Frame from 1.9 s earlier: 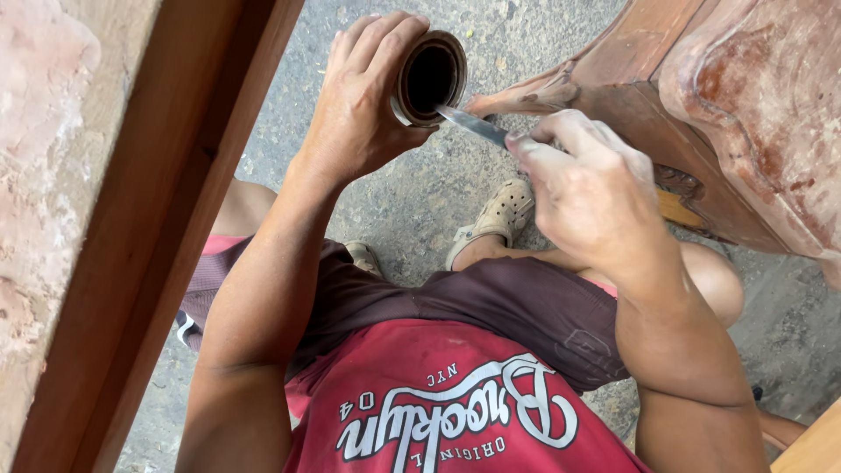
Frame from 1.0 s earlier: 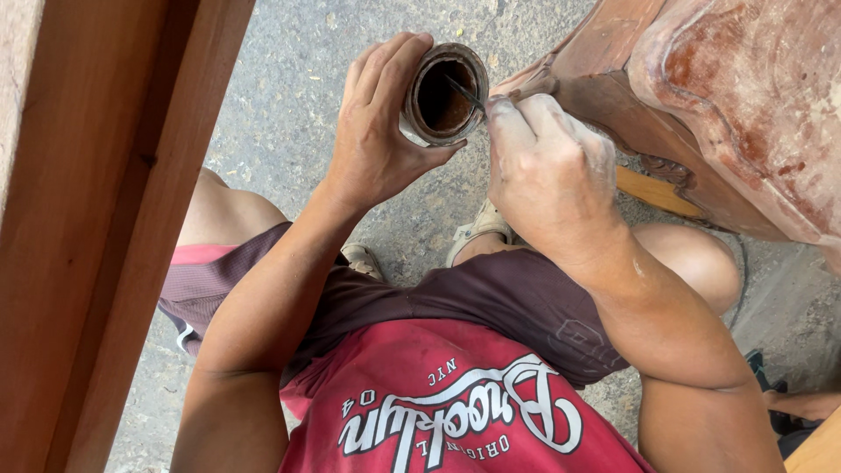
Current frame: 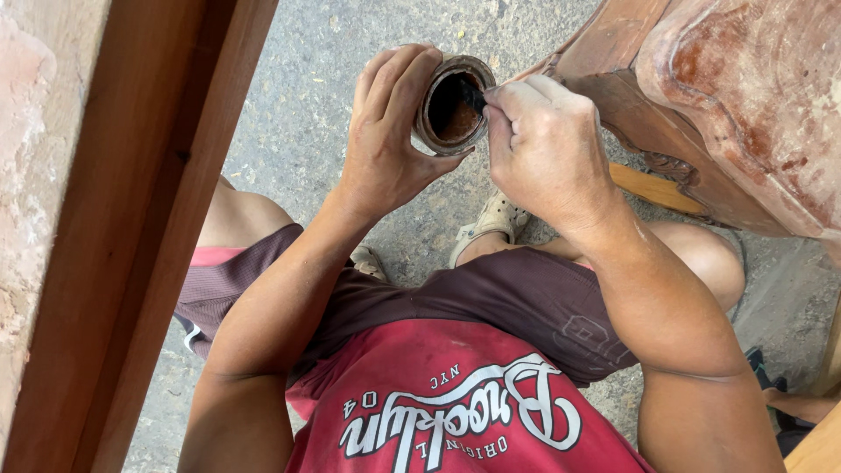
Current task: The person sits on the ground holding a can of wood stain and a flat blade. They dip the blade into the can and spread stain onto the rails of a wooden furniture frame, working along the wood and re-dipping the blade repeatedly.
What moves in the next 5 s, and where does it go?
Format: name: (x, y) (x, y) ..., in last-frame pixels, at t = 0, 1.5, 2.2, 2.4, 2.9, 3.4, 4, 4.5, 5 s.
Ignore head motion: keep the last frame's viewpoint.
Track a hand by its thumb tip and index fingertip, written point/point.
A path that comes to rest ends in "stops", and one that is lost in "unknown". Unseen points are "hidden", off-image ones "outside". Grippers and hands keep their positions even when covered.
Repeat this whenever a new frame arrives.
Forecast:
small open can of wood stain: (453, 106) (430, 81) (451, 111) (447, 112) (438, 97) (410, 57) (420, 55) (455, 58) (451, 53)
flat metal blade with dark handle: (481, 101) (514, 94) (475, 104) (472, 109) (474, 111) (531, 104) outside outside outside
left hand: (463, 145)/(435, 52) (454, 118)/(402, 21) (466, 147)/(434, 57) (459, 153)/(429, 57) (464, 143)/(412, 38) (451, 104)/outside (452, 111)/outside (484, 121)/outside (483, 112)/outside
right hand: (489, 106)/(490, 101) (544, 108)/(547, 98) (489, 132)/(489, 119) (481, 117)/(486, 114) (491, 108)/(488, 100) (560, 115)/(560, 101) outside outside outside

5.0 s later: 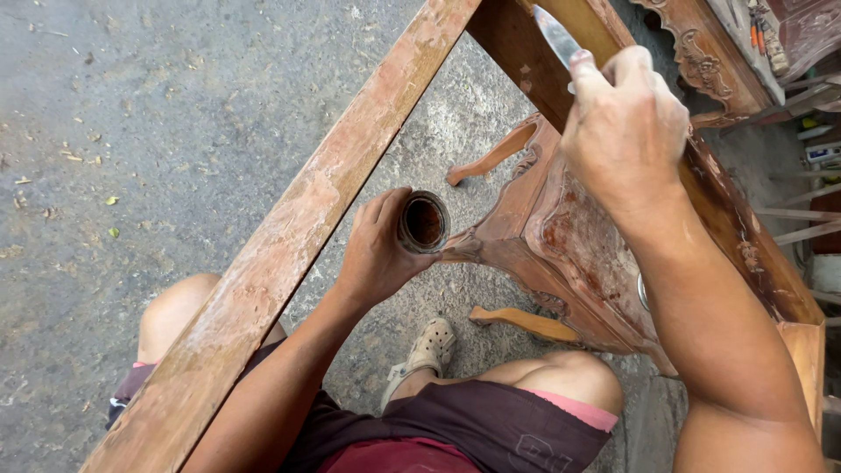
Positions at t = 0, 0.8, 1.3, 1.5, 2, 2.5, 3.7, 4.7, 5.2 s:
small open can of wood stain: (422, 222) (413, 221) (414, 217) (414, 217) (411, 216) (411, 215) (414, 216) (395, 209) (412, 214)
flat metal blade with dark handle: (572, 55) (587, 76) (577, 65) (557, 40) (563, 45) (592, 27) (580, 23) (606, 62) (610, 49)
left hand: (439, 259)/(410, 188) (430, 258)/(398, 185) (431, 256)/(398, 180) (433, 256)/(401, 181) (426, 252)/(397, 180) (428, 253)/(397, 179) (430, 253)/(398, 180) (413, 247)/(383, 180) (423, 249)/(399, 181)
right hand: (591, 96)/(583, 66) (599, 103)/(597, 78) (584, 93)/(590, 74) (572, 88)/(578, 47) (580, 84)/(580, 47) (645, 60)/(616, 41) (617, 69)/(601, 33) (616, 97)/(608, 59) (638, 77)/(626, 64)

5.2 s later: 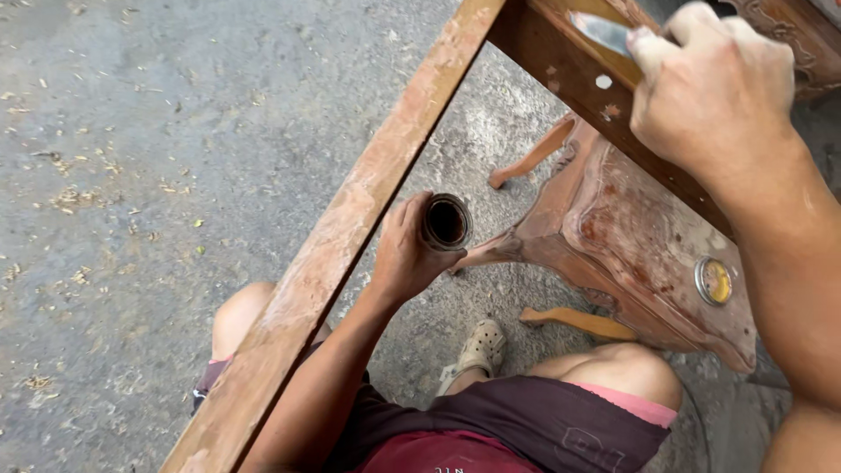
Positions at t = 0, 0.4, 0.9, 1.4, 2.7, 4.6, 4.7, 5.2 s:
flat metal blade with dark handle: (626, 41) (590, 27) (587, 12) (598, 27) (587, 41) hidden hidden hidden
left hand: (458, 255)/(430, 191) (470, 259)/(440, 191) (462, 256)/(432, 190) (461, 257)/(430, 191) (465, 256)/(433, 191) (481, 260)/(437, 195) (479, 262)/(437, 196) (466, 265)/(429, 195)
right hand: (658, 64)/(644, 53) (627, 64)/(613, 35) (645, 28)/(636, 19) (635, 40)/(613, 25) (607, 70)/(589, 45) (677, 36)/(662, 37) (688, 42)/(673, 43) (699, 44)/(676, 44)

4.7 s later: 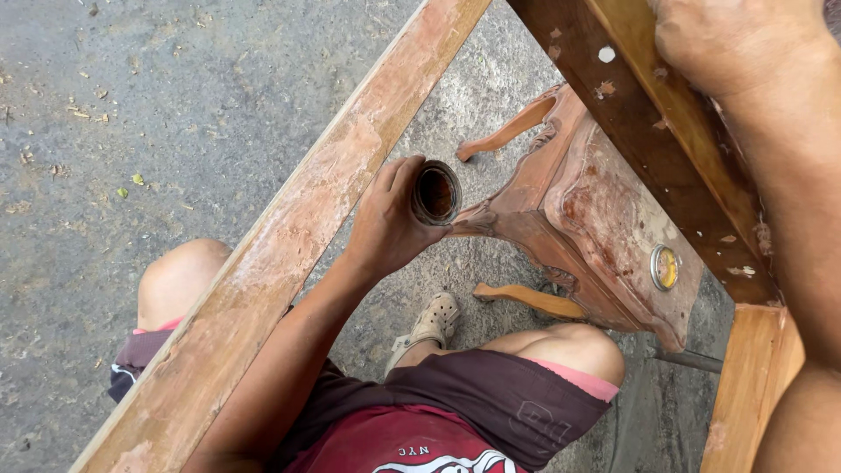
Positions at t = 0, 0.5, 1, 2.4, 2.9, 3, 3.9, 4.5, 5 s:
flat metal blade with dark handle: hidden hidden hidden outside outside outside outside outside (624, 4)
left hand: (457, 231)/(421, 155) (443, 233)/(411, 153) (447, 232)/(419, 154) (440, 229)/(417, 152) (436, 227)/(406, 149) (437, 229)/(408, 152) (449, 228)/(423, 153) stops
right hand: (697, 23)/(682, 22) (707, 27)/(686, 23) (663, 25)/(643, 17) (635, 5)/outside (661, 15)/outside (652, 5)/outside (672, 20)/(661, 20) (636, 22)/outside (653, 42)/(628, 19)

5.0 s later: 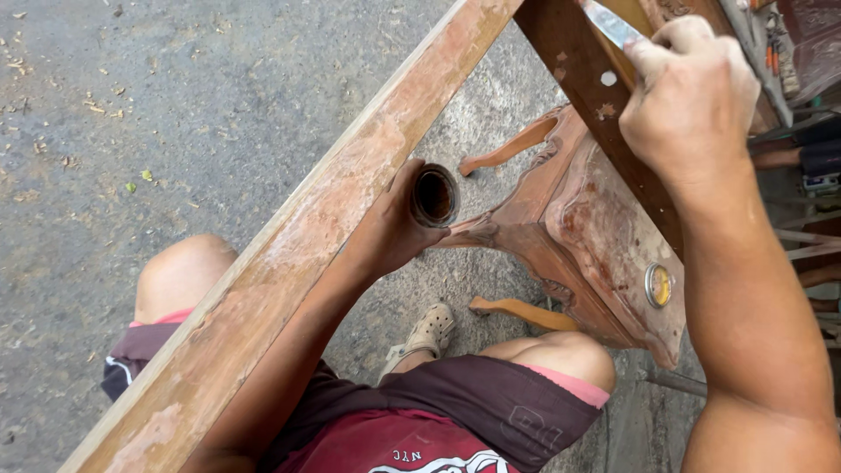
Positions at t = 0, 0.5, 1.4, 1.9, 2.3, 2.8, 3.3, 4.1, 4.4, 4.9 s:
small open can of wood stain: (432, 196) (442, 203) (436, 201) (437, 203) (442, 203) (435, 200) (447, 205) (443, 207) (442, 205) (452, 199)
flat metal blade with dark handle: (627, 38) hidden hidden hidden hidden (642, 5) (648, 19) (659, 44) (672, 44) (620, 243)
left hand: (450, 235)/(424, 159) (469, 241)/(435, 166) (454, 239)/(423, 166) (456, 238)/(426, 165) (462, 239)/(434, 166) (457, 237)/(427, 164) (468, 242)/(437, 168) (459, 243)/(435, 170) (454, 238)/(437, 173) (468, 227)/(442, 173)

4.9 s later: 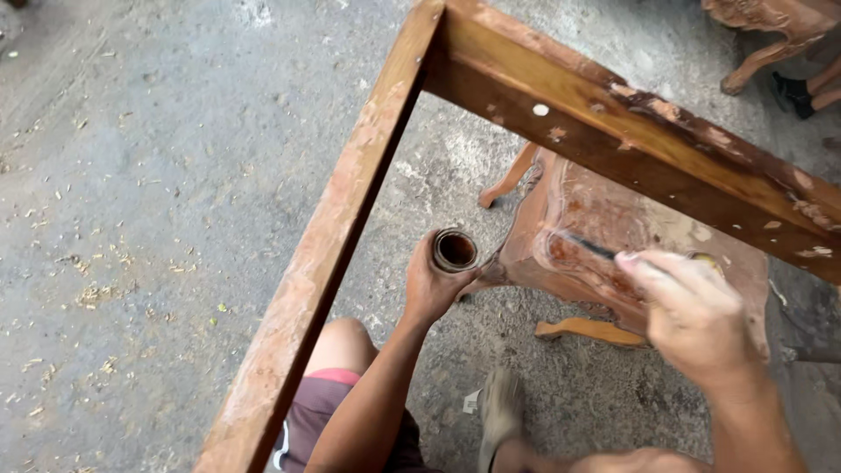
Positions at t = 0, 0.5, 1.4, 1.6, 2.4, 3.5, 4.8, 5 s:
small open can of wood stain: (453, 251) (438, 247) (390, 271) (384, 275) (388, 301) (414, 299) (437, 247) (440, 244)
flat metal blade with dark handle: (610, 255) (573, 272) (435, 290) (451, 289) (453, 322) (440, 294) (558, 153) (588, 116)
left hand: (477, 271)/(437, 230) (463, 266)/(424, 229) (409, 283)/(373, 250) (407, 285)/(363, 251) (403, 313)/(404, 285) (434, 306)/(414, 276) (463, 274)/(417, 227) (467, 271)/(421, 224)
right hand: (649, 278)/(626, 257) (585, 291)/(579, 273) (461, 305)/(448, 296) (468, 295)/(453, 284) (464, 319)/(454, 311) (440, 298)/(442, 292) (645, 211)/(633, 198) (624, 133)/(604, 118)

